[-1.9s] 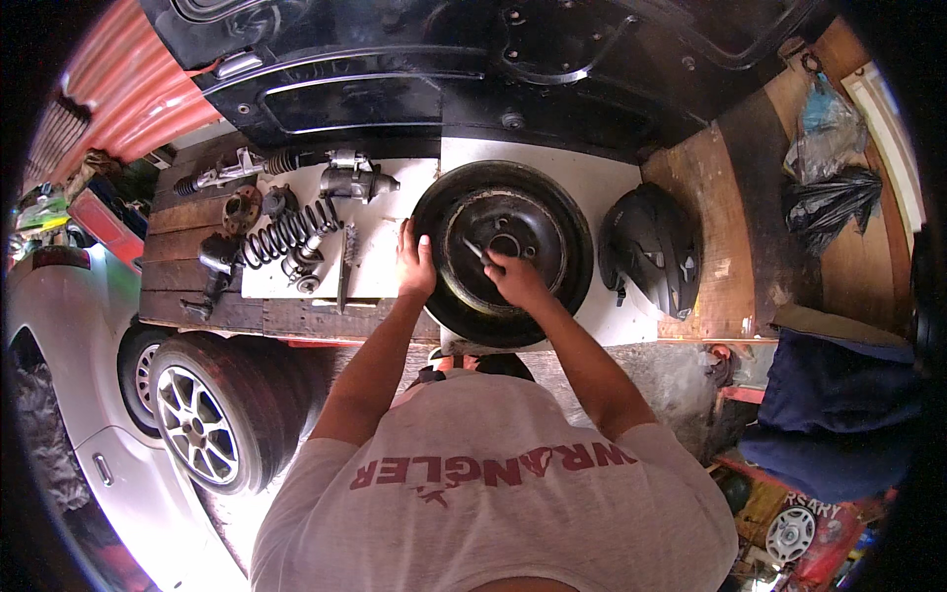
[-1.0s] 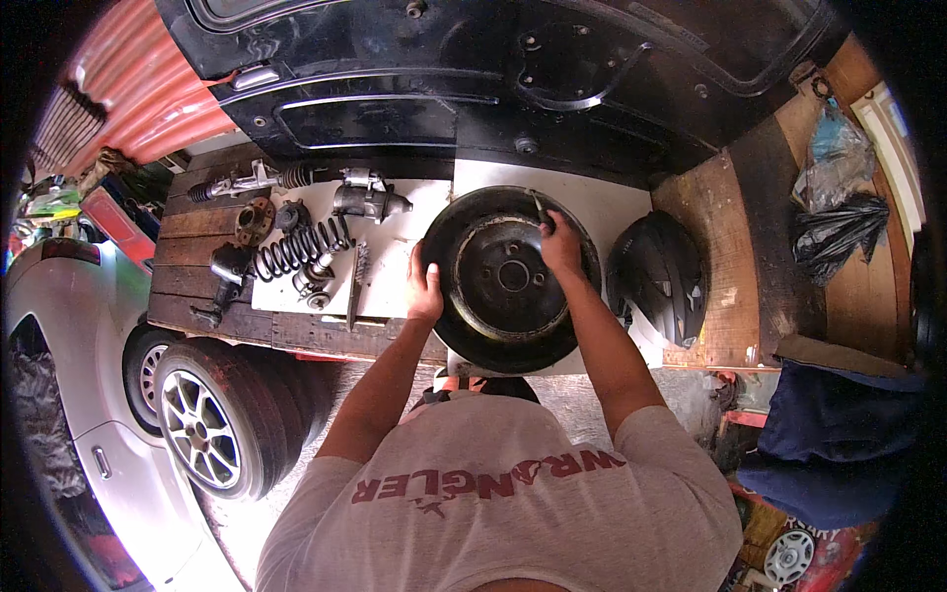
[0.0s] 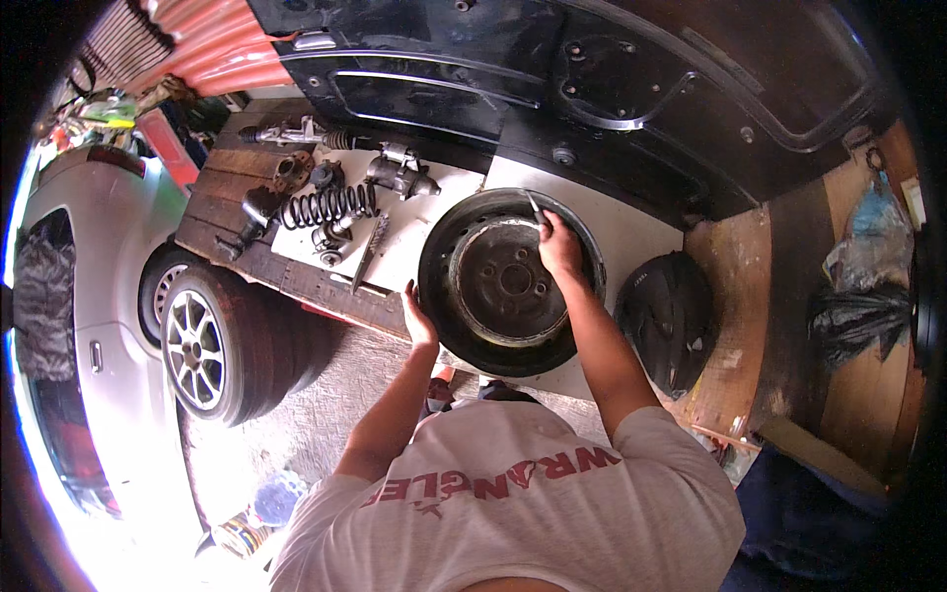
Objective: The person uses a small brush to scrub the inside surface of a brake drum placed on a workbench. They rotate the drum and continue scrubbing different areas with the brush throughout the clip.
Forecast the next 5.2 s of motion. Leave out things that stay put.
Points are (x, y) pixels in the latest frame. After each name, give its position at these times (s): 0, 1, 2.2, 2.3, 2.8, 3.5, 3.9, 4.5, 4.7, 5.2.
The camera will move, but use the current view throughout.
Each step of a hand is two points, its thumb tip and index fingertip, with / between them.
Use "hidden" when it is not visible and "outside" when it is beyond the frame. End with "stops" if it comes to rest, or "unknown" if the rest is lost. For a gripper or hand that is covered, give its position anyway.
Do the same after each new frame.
black-handled screwdriver: (540, 218) (587, 224) (595, 256) (589, 257) (557, 228) (574, 230) (528, 213) (521, 213) (563, 224) (515, 213)
left hand: (403, 290)/(412, 277) (416, 297)/(414, 287) (459, 281)/(429, 256) (458, 281)/(428, 256) (454, 279)/(423, 257) stops
right hand: (538, 224)/(542, 212) (587, 240)/(595, 234) (600, 277)/(602, 258) (595, 275)/(596, 257) (564, 241)/(564, 222) (580, 239)/(581, 229) (536, 221)/(538, 211) (532, 221)/(533, 210) (569, 236)/(572, 224) (529, 221)/(530, 212)

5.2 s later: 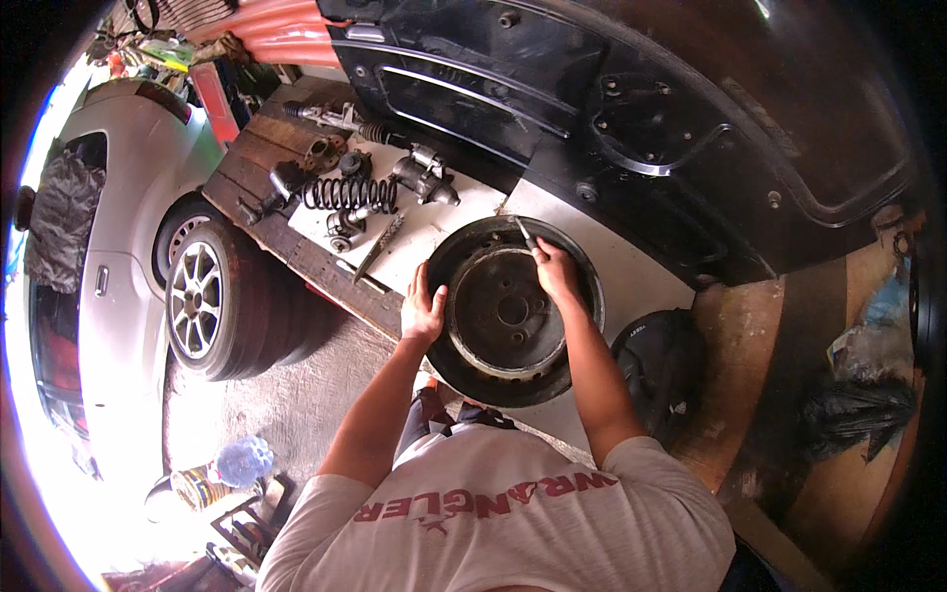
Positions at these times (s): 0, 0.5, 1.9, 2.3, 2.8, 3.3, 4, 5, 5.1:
black-handled screwdriver: (528, 238) (562, 250) (527, 284) (417, 275) (403, 275) (404, 264) stops
small wooden-handled brush: (363, 275) (363, 275) (363, 275) (363, 275) (363, 275) (363, 275) (366, 295) (387, 273) (389, 275)
left hand: (447, 287)/(423, 261) (451, 287)/(426, 261) (391, 274)/(394, 262) (333, 267)/(338, 257) (324, 268)/(323, 258) (343, 270)/(342, 260) (340, 277)/(339, 265) (374, 249)/(382, 245) (376, 252)/(385, 249)
right hand: (539, 250)/(543, 241) (568, 263)/(573, 254) (540, 291)/(535, 285) (434, 287)/(440, 276) (414, 288)/(429, 277) (420, 298)/(428, 275) (390, 319)/(397, 314) (428, 303)/(428, 301) (438, 304)/(437, 304)

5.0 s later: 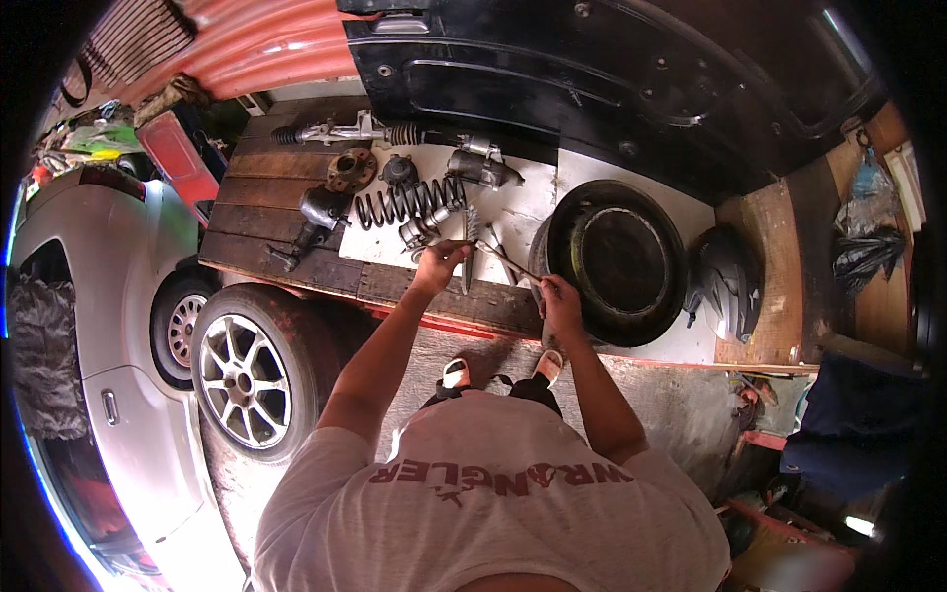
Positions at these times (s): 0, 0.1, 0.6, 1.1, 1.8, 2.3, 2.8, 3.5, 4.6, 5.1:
small wooden-handled brush: (511, 263) (517, 265) (565, 259) (632, 252) (673, 257) (672, 211) (650, 198) (653, 196) (653, 189) (640, 194)
left hand: (466, 248)/(466, 243) (474, 250)/(473, 246) (515, 250)/(513, 250) (578, 247)/(572, 247) (566, 236)/(558, 234) (540, 234)/(527, 220) (533, 240)/(520, 223) (536, 242)/(522, 224) (549, 261)/(513, 242) (544, 259)/(512, 257)
right hand: (542, 282)/(537, 282) (552, 279)/(547, 281) (595, 266)/(589, 264) (635, 251)/(629, 250) (639, 254)/(637, 248) (646, 211)/(648, 205) (624, 201)/(624, 194) (623, 203)/(620, 197) (623, 193)/(621, 188) (612, 200)/(610, 197)

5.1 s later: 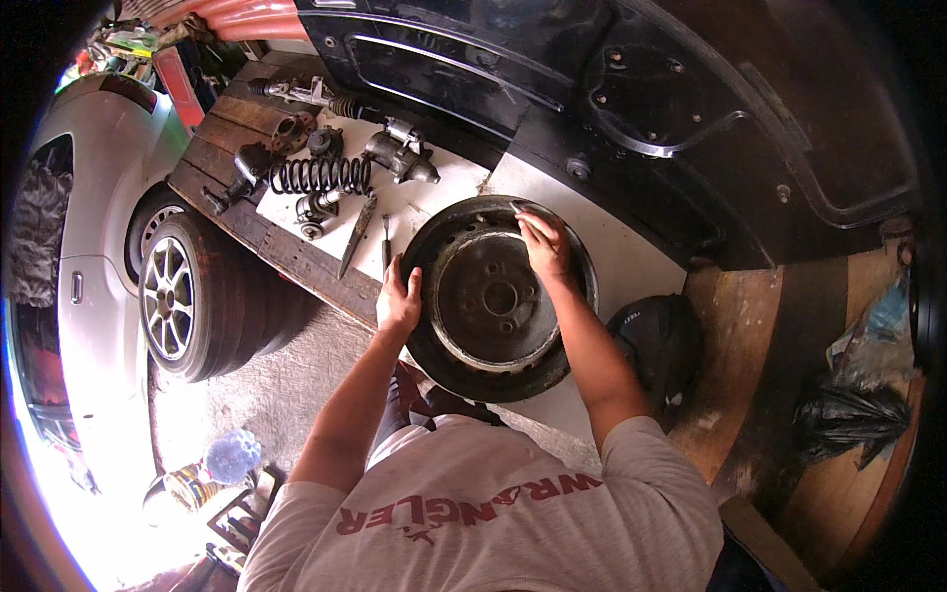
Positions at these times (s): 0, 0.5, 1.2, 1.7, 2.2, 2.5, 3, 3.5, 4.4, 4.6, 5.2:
small wooden-handled brush: (534, 223) (510, 227) (530, 222) (520, 224) (534, 225) (508, 227) (526, 222) (528, 205) (505, 223) (522, 215) (494, 216)
right hand: (524, 223)/(522, 218) (509, 227)/(507, 221) (518, 222)/(516, 218) (514, 226)/(512, 222) (520, 226)/(518, 220) (506, 226)/(504, 221) (509, 223)/(507, 219) (515, 211)/(512, 207) (502, 225)/(500, 221) (508, 216)/(506, 212) (484, 219)/(480, 215)

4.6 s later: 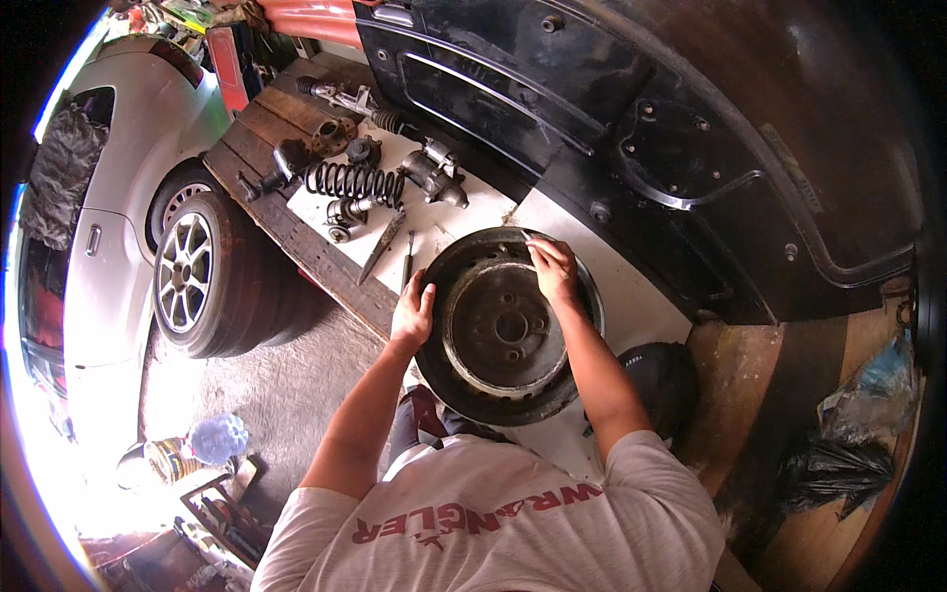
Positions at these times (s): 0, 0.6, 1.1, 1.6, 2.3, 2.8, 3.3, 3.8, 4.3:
small wooden-handled brush: (542, 249) (515, 246) (499, 256) (513, 245) (506, 259) (579, 318) (577, 330) (565, 351) (573, 341)
right hand: (528, 248)/(527, 244) (505, 248)/(502, 244) (492, 259)/(489, 255) (497, 250)/(494, 248) (498, 270)/(496, 265) (560, 324)/(561, 318) (559, 336)/(562, 328) (551, 352)/(553, 342) (549, 347)/(553, 340)

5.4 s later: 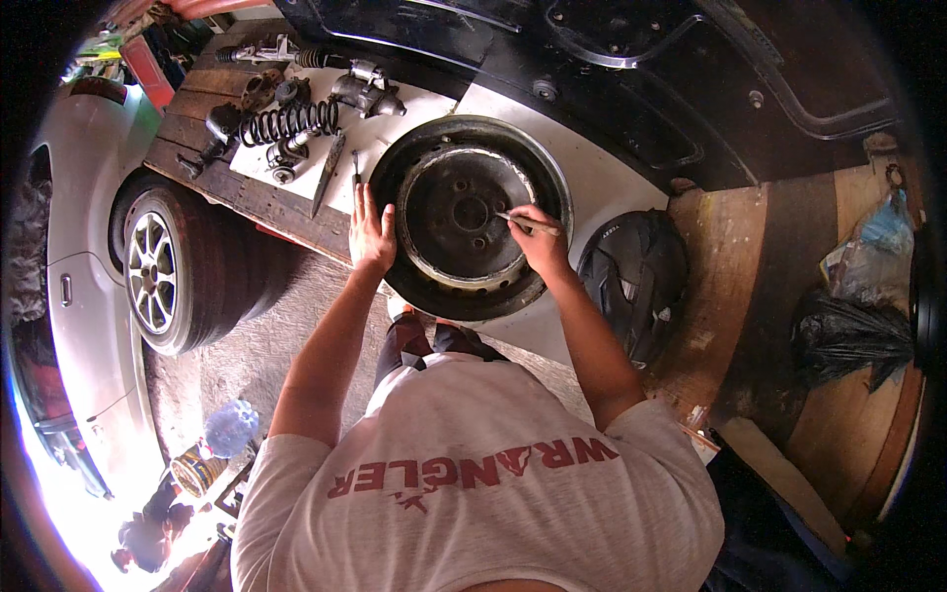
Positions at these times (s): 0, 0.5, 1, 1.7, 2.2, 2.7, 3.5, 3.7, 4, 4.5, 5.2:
small wooden-handled brush: (530, 223) (521, 245) (506, 260) (521, 251) (507, 263) (505, 255) (491, 262) (501, 256) (512, 254) (520, 254) (525, 246)
left hand: (390, 204)/(363, 184) (392, 208)/(368, 185) (418, 204)/(404, 170) (429, 209)/(420, 171) (427, 206)/(418, 170) (425, 205)/(418, 170) (409, 193)/(410, 168) (412, 195)/(412, 168) stops
right hand: (507, 228)/(509, 218) (508, 241)/(513, 234) (496, 264)/(503, 251) (508, 249)/(517, 246) (496, 259)/(502, 257) (495, 254)/(502, 250) (481, 261)/(484, 256) (492, 249)/(494, 243) (496, 250)/(498, 243) (503, 250)/(509, 244) (513, 244)/(521, 240)

